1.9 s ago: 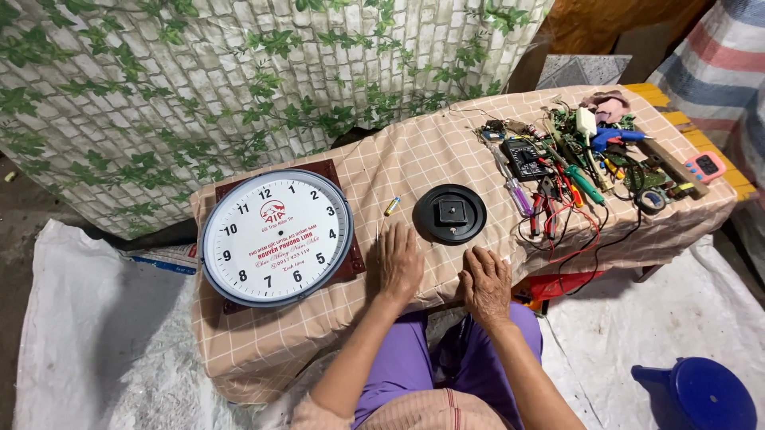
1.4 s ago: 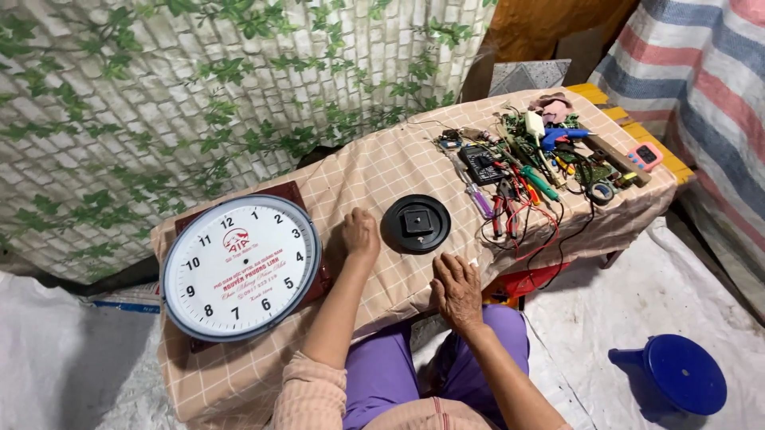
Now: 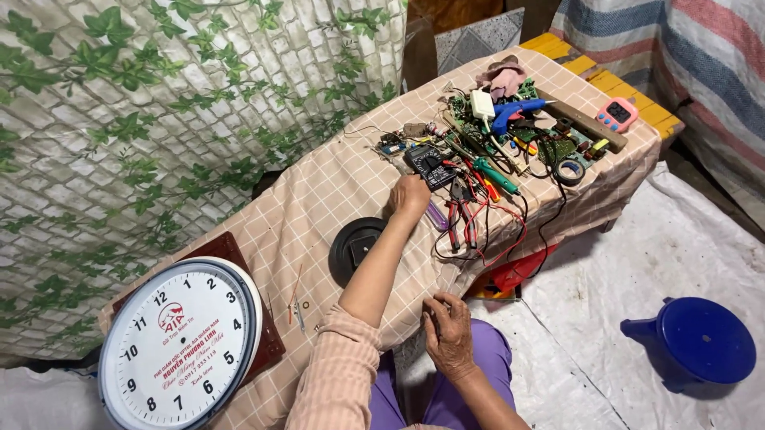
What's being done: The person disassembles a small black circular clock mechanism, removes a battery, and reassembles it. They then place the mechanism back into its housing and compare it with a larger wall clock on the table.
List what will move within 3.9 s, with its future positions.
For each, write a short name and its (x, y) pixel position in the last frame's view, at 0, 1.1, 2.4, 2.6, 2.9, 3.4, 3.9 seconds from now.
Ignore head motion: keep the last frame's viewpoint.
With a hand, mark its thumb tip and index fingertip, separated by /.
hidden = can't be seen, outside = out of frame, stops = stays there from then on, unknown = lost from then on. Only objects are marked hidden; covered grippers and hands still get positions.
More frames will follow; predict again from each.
blue-rimmed white clock face: (179, 344) (179, 344) (179, 344) (179, 344) (179, 344) (198, 334) (192, 335)
left hand: (417, 184)/(421, 191) (363, 292)/(347, 273) (353, 310)/(345, 296) (334, 339)/(329, 329) (208, 401)/(191, 396) (134, 396)/(113, 396) (124, 400)/(116, 394)
right hand: (426, 317)/(427, 298) (379, 280)/(380, 260) (376, 286)/(385, 254) (378, 286)/(385, 256) (370, 293)/(371, 270) (252, 321)/(263, 293) (241, 326)/(249, 304)

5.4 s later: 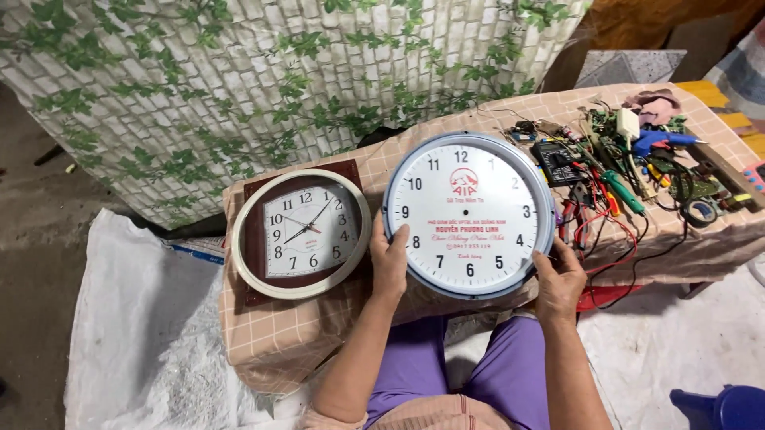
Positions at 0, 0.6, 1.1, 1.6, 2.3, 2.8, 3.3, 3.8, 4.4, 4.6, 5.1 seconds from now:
blue-rimmed white clock face: (467, 215) (493, 215) (478, 216) (471, 216) (467, 209) (465, 208) (464, 205) (482, 196) (481, 213) (475, 216) (474, 217)
left hand: (410, 225)/(390, 206) (433, 213)/(424, 197) (419, 215)/(401, 205) (416, 218)/(401, 206) (412, 208)/(402, 199) (409, 204)/(395, 198) (408, 198)/(391, 194) (422, 187)/(410, 177) (420, 217)/(406, 202) stops
right hand: (533, 252)/(550, 233) (552, 254)/(569, 239) (539, 243)/(553, 231) (530, 240)/(544, 228) (525, 235)/(538, 224) (523, 231)/(536, 220) (519, 227)/(532, 216) (541, 228)/(555, 217) (539, 242)/(554, 229) (535, 243)/(548, 230) (534, 243)/(547, 231)

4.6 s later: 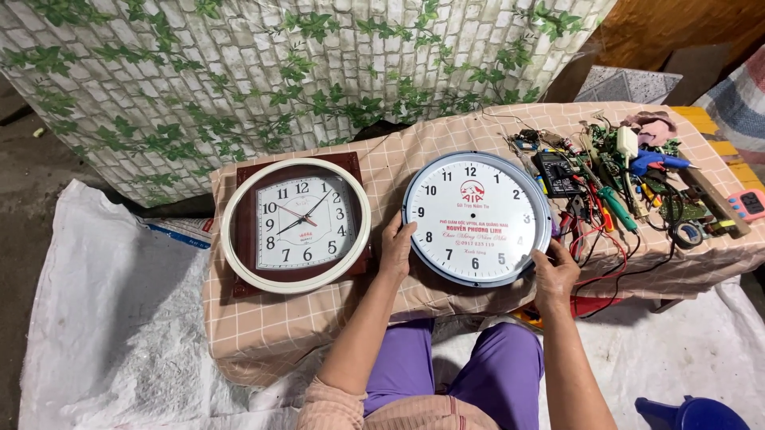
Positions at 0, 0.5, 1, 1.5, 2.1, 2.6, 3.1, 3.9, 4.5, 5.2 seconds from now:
left hand: (421, 220)/(407, 203) (419, 221)/(408, 204) (428, 230)/(411, 211) (430, 227)/(406, 212) (430, 227)/(404, 214) (437, 236)/(401, 230) (436, 240)/(401, 235) (436, 237)/(405, 235) (418, 295)/(416, 275) (421, 295)/(412, 275)
right hand: (535, 250)/(548, 238) (533, 251)/(546, 239) (536, 251)/(555, 236) (536, 250)/(553, 237) (533, 255)/(554, 243) (518, 266)/(546, 251) (519, 266)/(547, 253) (524, 280)/(552, 262) (508, 289)/(516, 275) (450, 294)/(448, 284)

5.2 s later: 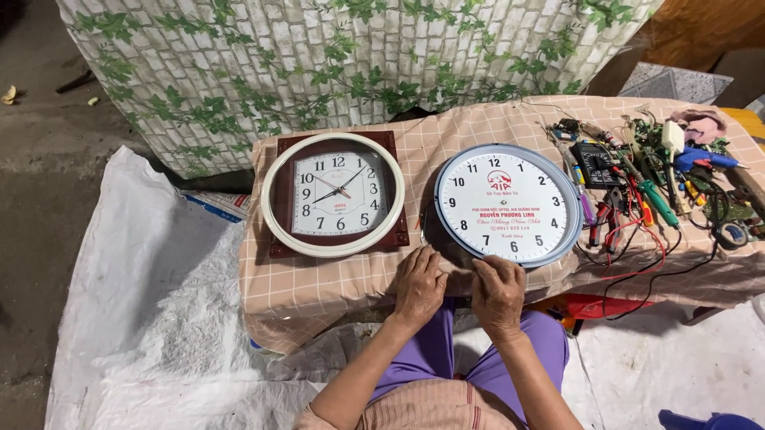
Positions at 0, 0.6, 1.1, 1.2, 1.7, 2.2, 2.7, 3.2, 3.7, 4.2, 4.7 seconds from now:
left hand: (445, 272)/(438, 253) (458, 219)/(425, 218) (468, 207)/(451, 211) (464, 211)/(459, 212) (465, 192)/(459, 200) (443, 194)/(451, 197) (466, 241)/(447, 219) (437, 277)/(431, 247) (425, 284)/(422, 272) stops
right hand: (474, 272)/(474, 261) (550, 249)/(568, 248) (549, 245)/(561, 242) (550, 245)/(562, 241) (550, 242)/(562, 239) (556, 242)/(569, 237) (558, 255)/(579, 246) (460, 255)/(454, 241) (435, 231)/(429, 225) (436, 235)/(429, 229) (436, 232)/(434, 232)

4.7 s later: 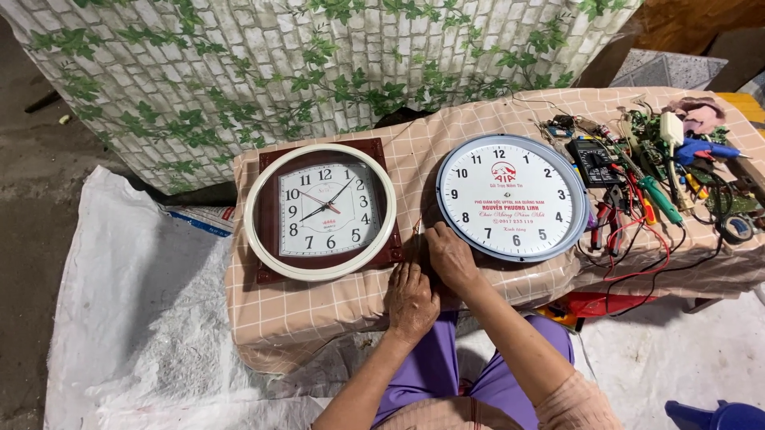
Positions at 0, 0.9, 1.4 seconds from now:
small metal washer: hidden (459, 249) (458, 266)
left hand: (431, 294)/(422, 282) (445, 286)/(430, 257) (459, 270)/(460, 264)
right hand: (433, 239)/(431, 238) (465, 249)/(463, 239) (463, 268)/(464, 259)

